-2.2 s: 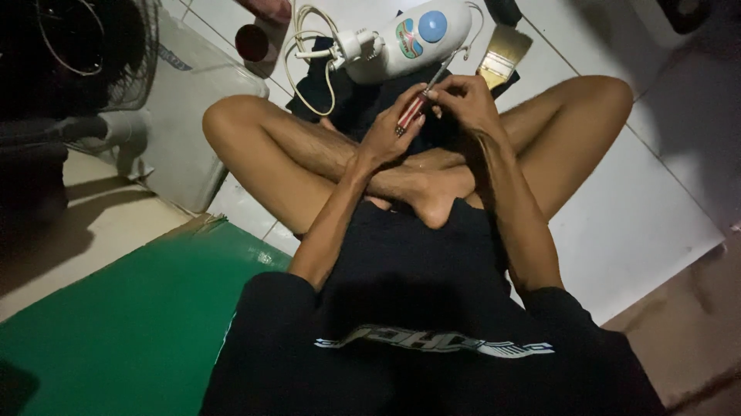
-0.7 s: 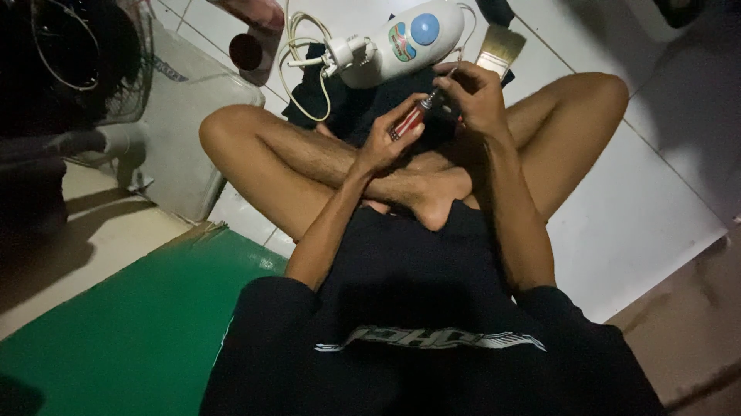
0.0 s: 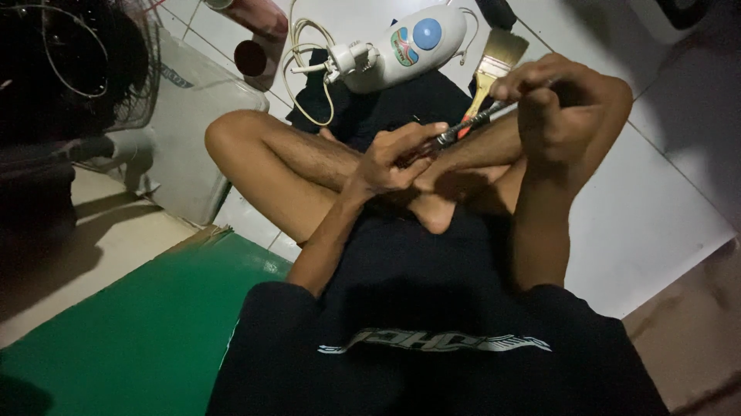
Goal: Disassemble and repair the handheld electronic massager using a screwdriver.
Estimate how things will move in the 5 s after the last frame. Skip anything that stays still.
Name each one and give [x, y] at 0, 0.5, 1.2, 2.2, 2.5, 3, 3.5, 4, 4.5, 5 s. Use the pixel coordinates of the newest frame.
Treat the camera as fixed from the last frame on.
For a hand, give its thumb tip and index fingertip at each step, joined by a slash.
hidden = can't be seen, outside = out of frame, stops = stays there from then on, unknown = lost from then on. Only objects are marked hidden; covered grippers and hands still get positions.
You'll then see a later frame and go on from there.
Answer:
screwdriver with American flag handle: [415, 150] [408, 127] [410, 156] [410, 163] [412, 173] [406, 189] [407, 195] [400, 107] stops
left hand: [433, 153]/[442, 125] [412, 134]/[424, 116] [398, 157]/[423, 156] [415, 179]/[420, 155] [427, 193]/[417, 167] [419, 202]/[414, 177] [433, 192]/[419, 180] [356, 90]/[401, 74] [369, 83]/[387, 59] [370, 90]/[380, 57]
right hand: [536, 100]/[524, 86] [505, 111]/[493, 100] [419, 150]/[422, 140] [419, 188]/[421, 154] [424, 196]/[432, 174] [410, 216]/[422, 182] [412, 219]/[413, 187] [442, 153]/[451, 131] [430, 150]/[443, 124] [433, 144]/[446, 124]

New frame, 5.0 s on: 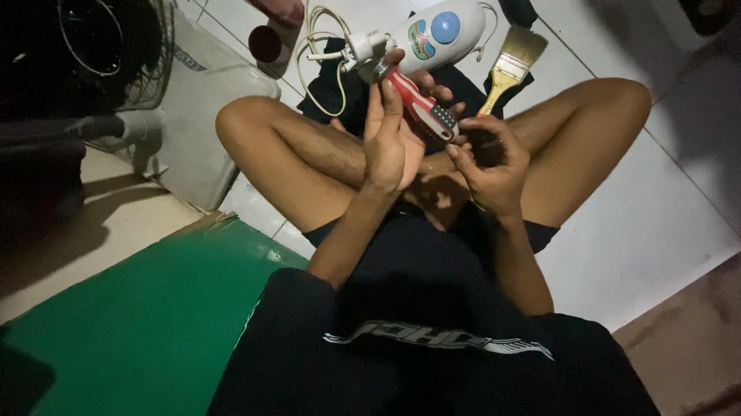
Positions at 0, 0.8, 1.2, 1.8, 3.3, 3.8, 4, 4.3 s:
screwdriver with American flag handle: [421, 106] [423, 122] [424, 118] [442, 131] [448, 132] [426, 139] [433, 134] [470, 110]
metal screwdriver shaft: hidden hidden [473, 179] [547, 135] [467, 94] [445, 95] [449, 90] [492, 66]
left hand: [389, 88]/[401, 55] [409, 106]/[398, 85] [396, 98]/[413, 81] [434, 119]/[457, 145] [450, 126]/[463, 120] [391, 96]/[366, 88] [372, 80]/[347, 74] [382, 97]/[367, 86]
right hand: [448, 145]/[463, 126] [451, 146]/[463, 127] [450, 146]/[462, 129] [678, 111]/[605, 131] [466, 118]/[448, 82] [416, 150]/[427, 103] [422, 142]/[432, 105] [462, 99]/[483, 89]

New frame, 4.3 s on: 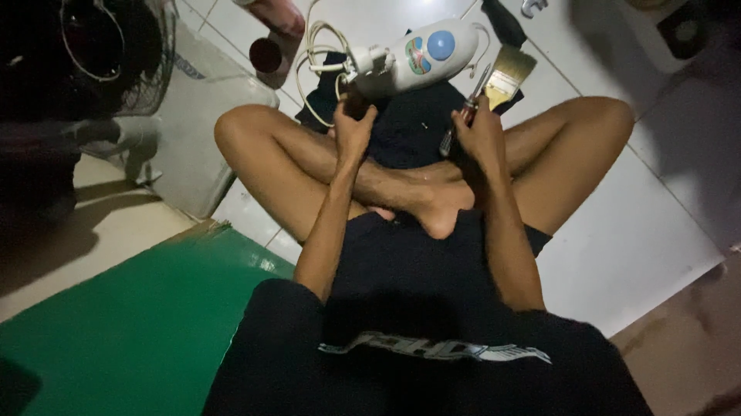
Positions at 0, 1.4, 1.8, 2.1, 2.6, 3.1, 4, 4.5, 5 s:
screwdriver with American flag handle: [459, 125] [445, 139] stops
left hand: [374, 110]/[359, 100] [430, 118]/[429, 111] [422, 113]/[425, 102] [430, 115]/[428, 97] [430, 113]/[428, 97] [435, 115]/[433, 101] [380, 80]/[334, 33] [379, 81]/[356, 53] [372, 85]/[356, 59]
right hand: [451, 115]/[471, 105] [461, 116]/[472, 99] [457, 110]/[465, 93] [451, 109]/[454, 94] [432, 112]/[436, 106] [439, 108]/[438, 103] [445, 108]/[449, 106] [404, 100]/[407, 94] [379, 87]/[384, 82]

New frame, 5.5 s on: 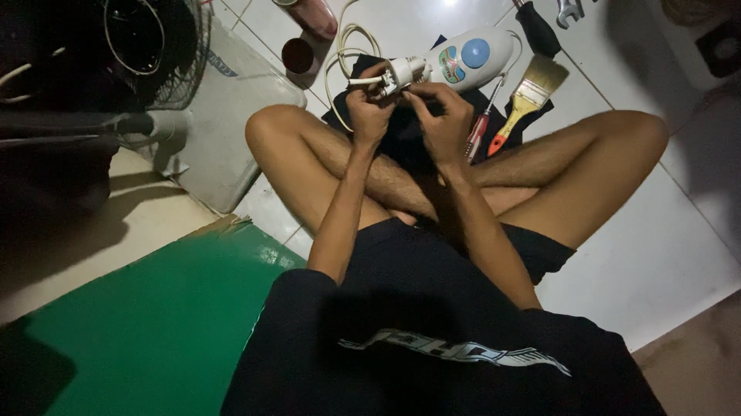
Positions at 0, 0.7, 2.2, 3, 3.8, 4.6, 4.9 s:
white corded massager with blue dial: [452, 66] [451, 65] [425, 75] [429, 79] [457, 55] [457, 48] [457, 47]
left hand: [401, 90]/[387, 64] [404, 89]/[387, 63] [416, 62]/[391, 32] [420, 71]/[389, 40] [433, 86]/[408, 60] [439, 85]/[426, 55] [439, 88]/[428, 57]
right hand: [406, 93]/[411, 89] [407, 92]/[410, 89] [423, 59]/[427, 48] [429, 62]/[434, 56] [450, 67]/[455, 96] [444, 82]/[444, 97] [453, 78]/[443, 102]

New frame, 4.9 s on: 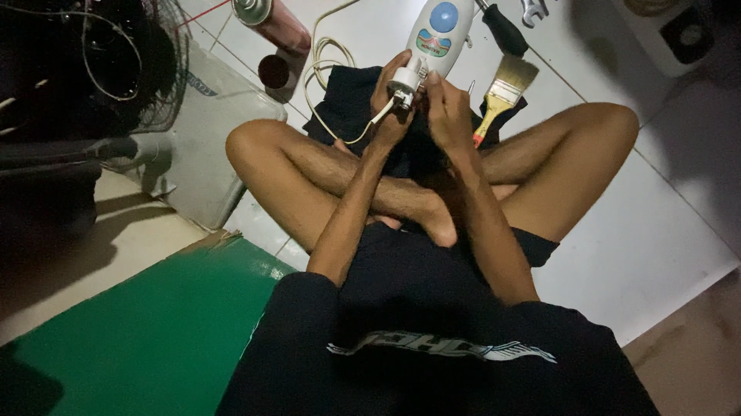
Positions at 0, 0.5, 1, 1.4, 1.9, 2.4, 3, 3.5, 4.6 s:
screwdriver with American flag handle: hidden hidden hidden hidden [452, 128] [452, 109] [447, 109] [449, 111] [446, 134]
metal screwdriver shaft: [470, 91] [470, 91] [468, 88] [467, 86] [466, 84] [423, 81] [415, 81] [411, 81] [425, 102]
left hand: [417, 87]/[404, 57] [416, 83]/[402, 55] [424, 79]/[414, 46] [413, 77]/[402, 38] [401, 109]/[367, 77] [409, 83]/[412, 73] [410, 79]/[409, 71] [411, 70]/[415, 65] [429, 96]/[425, 95]
right hand: [429, 75]/[422, 100] [420, 80]/[426, 102] [426, 72]/[426, 83] [438, 98]/[446, 109] [453, 121]/[460, 98] [438, 113]/[436, 91] [435, 111]/[431, 90] [434, 126]/[450, 86] [439, 137]/[436, 106]

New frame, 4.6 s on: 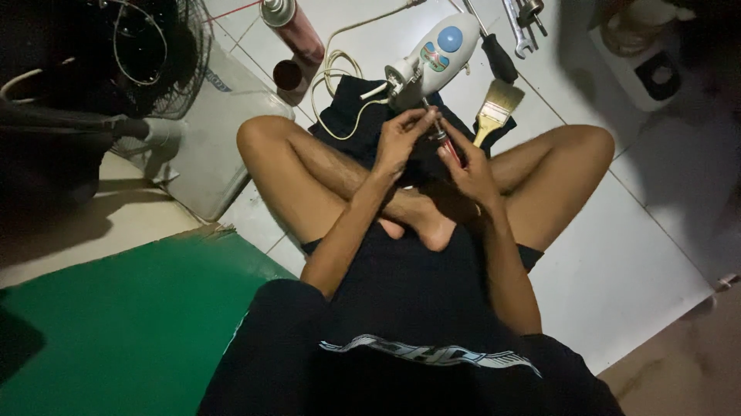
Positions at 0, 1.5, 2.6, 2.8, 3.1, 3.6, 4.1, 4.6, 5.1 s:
screwdriver with American flag handle: [448, 146] [453, 138] [459, 133] [459, 131] [458, 125] [467, 138] [474, 134] [477, 129] [479, 130]
metal screwdriver shaft: [431, 113] [427, 106] [430, 102] [430, 101] [427, 97] [437, 108] [435, 104] [436, 105] [439, 110]
left hand: [435, 110]/[430, 110] [418, 110]/[419, 51] [419, 97]/[432, 77] [418, 95]/[428, 79] [418, 96]/[426, 84] [428, 110]/[430, 95] [424, 99]/[422, 89] [430, 114]/[434, 81] [430, 109]/[429, 98]
right hand: [441, 148]/[441, 119] [446, 140]/[439, 110] [453, 141]/[444, 111] [454, 144]/[445, 109] [456, 137]/[444, 105] [456, 116]/[460, 124] [462, 151]/[460, 115] [463, 129]/[463, 121] [475, 135]/[474, 123]

